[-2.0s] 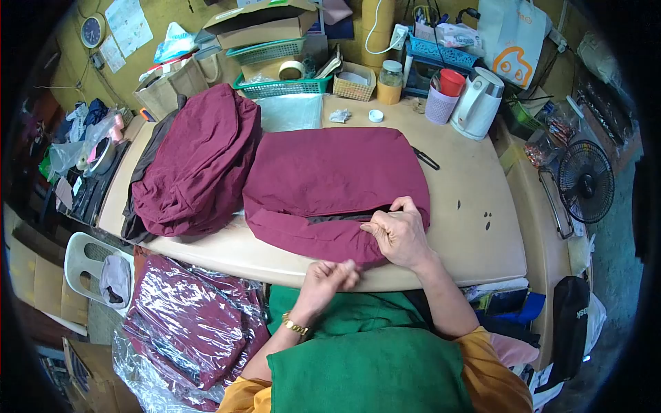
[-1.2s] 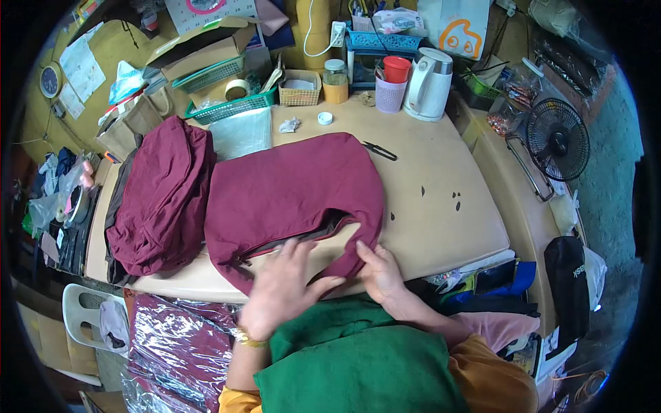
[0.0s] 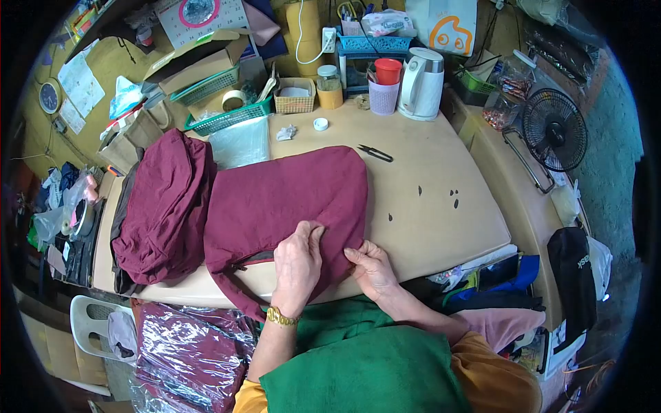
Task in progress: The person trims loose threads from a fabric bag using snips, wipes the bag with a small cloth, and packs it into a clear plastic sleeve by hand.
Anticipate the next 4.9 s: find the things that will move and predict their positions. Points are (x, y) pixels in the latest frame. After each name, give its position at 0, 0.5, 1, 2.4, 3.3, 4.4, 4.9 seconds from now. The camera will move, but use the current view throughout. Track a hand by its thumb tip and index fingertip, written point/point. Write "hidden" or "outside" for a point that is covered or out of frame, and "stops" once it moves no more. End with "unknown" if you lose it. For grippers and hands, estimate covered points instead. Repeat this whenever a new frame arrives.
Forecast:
maroon fabric shoulder bag: (286, 201) (288, 202) (293, 193) (314, 197) (329, 203) (316, 202) (315, 206)
left hand: (326, 231)/(313, 230) (342, 236)/(326, 238) (299, 264)/(296, 263) (289, 280)/(281, 282) (302, 284)/(306, 276) (337, 247)/(334, 237) (328, 242)/(328, 226)
right hand: (349, 250)/(358, 252) (353, 228)/(341, 225) (350, 219)/(336, 214) (338, 242)/(345, 236) (344, 267)/(346, 241) (346, 288)/(346, 255) (348, 287)/(340, 249)

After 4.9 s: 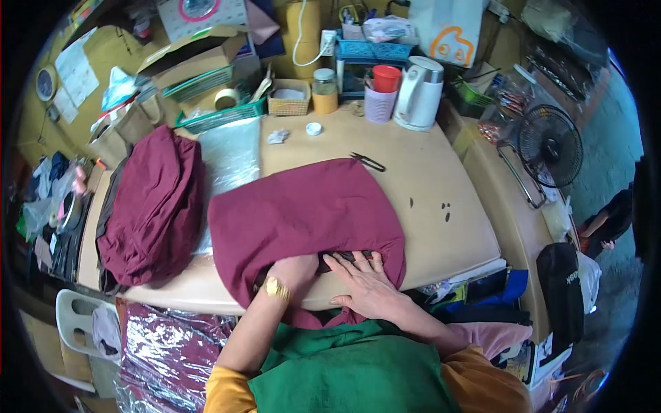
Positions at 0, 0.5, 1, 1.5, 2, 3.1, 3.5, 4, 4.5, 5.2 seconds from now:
maroon fabric shoulder bag: (304, 215) (298, 214) (316, 214) (317, 211) (317, 219) (312, 247) (309, 247) (315, 238) (308, 239) (297, 235)
left hand: (316, 252)/(316, 235) (279, 296)/(265, 295) (293, 301)/(280, 287) (295, 295)/(283, 275) (289, 304)/(280, 284) (223, 220)/(223, 238) (226, 221)/(227, 233) (303, 277)/(301, 259) (318, 278)/(319, 262) (321, 281)/(315, 259)
right hand: (335, 298)/(329, 260) (331, 263)/(330, 250) (296, 294)/(293, 287) (299, 286)/(302, 285) (298, 289)/(306, 290) (371, 177)/(373, 185) (359, 189)/(365, 194) (357, 191)/(364, 192) (369, 286)/(363, 276) (389, 254)/(385, 263)

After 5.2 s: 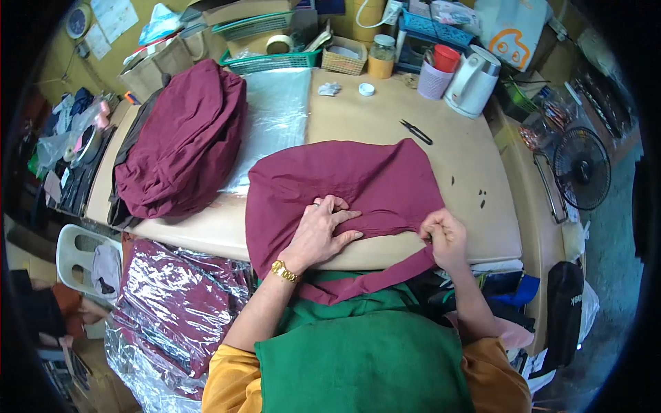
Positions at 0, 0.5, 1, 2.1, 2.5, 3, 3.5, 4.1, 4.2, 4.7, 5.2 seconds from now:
maroon fabric shoulder bag: (343, 186) (343, 184) (346, 181) (330, 183) (329, 188) (321, 178) (331, 162) (340, 178) (336, 179) (327, 184) (332, 182)
left hand: (359, 237)/(357, 214) (353, 227)/(351, 208) (254, 184)/(273, 193) (282, 258)/(273, 255) (277, 247)/(269, 250) (350, 250)/(340, 234) (232, 133)/(229, 131) (268, 246)/(266, 237) (267, 243)/(260, 231) (275, 226)/(268, 218) (287, 245)/(264, 231)
right hand: (431, 223)/(426, 231) (468, 249)/(467, 256) (505, 259)/(506, 261) (411, 223)/(413, 225) (412, 216)/(412, 219) (386, 224)/(396, 224) (396, 118)/(398, 115) (445, 201)/(440, 200) (445, 194)/(443, 189) (316, 222)/(322, 207) (284, 208)/(293, 200)

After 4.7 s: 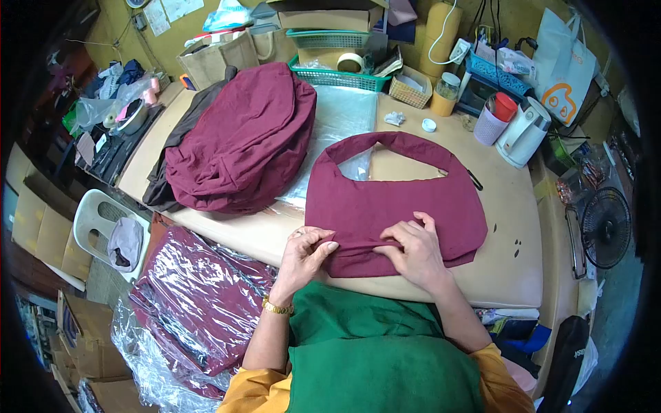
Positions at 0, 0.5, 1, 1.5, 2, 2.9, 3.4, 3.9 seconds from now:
maroon fabric shoulder bag: (390, 215) (397, 214) (402, 222) (390, 227) (388, 232) (382, 237) (383, 232) (396, 235)
left hand: (335, 247)/(329, 237) (344, 266)/(321, 249) (350, 270)/(305, 235) (305, 226)/(306, 226) (410, 248)/(399, 206) (456, 254)/(447, 250) (475, 241)/(466, 232) (471, 242)/(453, 239)
right hand: (378, 250)/(387, 237) (358, 233)/(367, 227) (346, 229)/(352, 232) (457, 251)/(464, 241) (453, 224)/(450, 228) (453, 254)/(461, 256) (453, 271)/(454, 271) (471, 264)/(486, 261)

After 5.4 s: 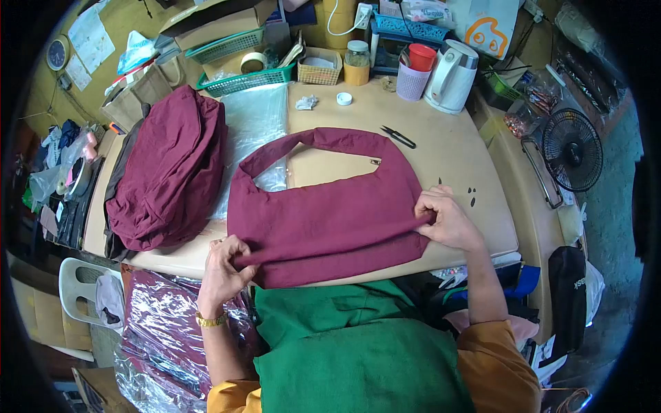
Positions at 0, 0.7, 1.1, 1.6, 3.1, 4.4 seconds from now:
maroon fabric shoulder bag: (328, 224) (327, 219) (324, 213) (324, 224) (324, 215) (330, 242)
small crumpled white cloth: (307, 102) (307, 102) (307, 102) (307, 102) (342, 95) (319, 200)
left hand: (254, 267)/(242, 254) (288, 258)/(280, 211) (282, 235)/(273, 207) (289, 249)/(272, 222) (347, 247)/(334, 212) (355, 250)/(335, 215)
right hand: (421, 226)/(422, 214) (376, 228)/(385, 196) (359, 228)/(367, 192) (369, 236)/(371, 200) (340, 91)/(342, 89) (325, 199)/(322, 198)

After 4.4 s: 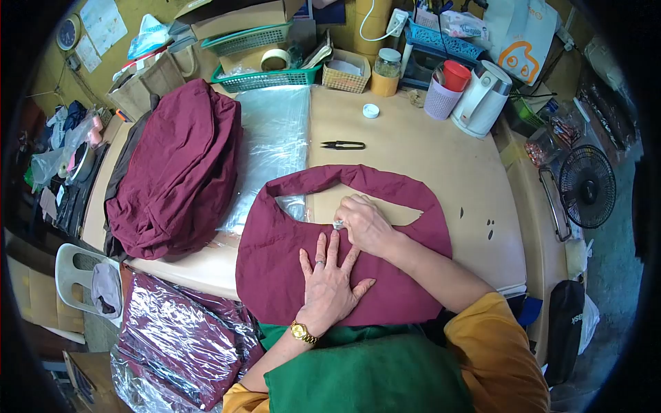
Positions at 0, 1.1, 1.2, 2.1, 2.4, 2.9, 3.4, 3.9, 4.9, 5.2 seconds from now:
black thread snips: (343, 145) (343, 145) (343, 145) (343, 145) (343, 145) (343, 145) (343, 146) (368, 186) (378, 225) (373, 228)
small crumpled white cloth: (339, 222) (391, 165) stops
left hand: (374, 281)/(356, 242) (339, 232)/(338, 229) (339, 230)/(336, 228) (340, 229)/(336, 227) (341, 229)/(336, 228) (340, 230)/(336, 227) (344, 235)/(342, 227) (343, 237)/(343, 224) (351, 227)/(345, 219) (348, 237)/(340, 230)
right hand: (346, 223)/(343, 222) (361, 225)/(362, 223) (365, 217)/(366, 217) (360, 224)/(360, 224) (365, 227)/(358, 225) (362, 222)/(359, 218) (348, 144)/(350, 135) (369, 176)/(357, 174) (373, 232)/(381, 219) (367, 233)/(374, 222)

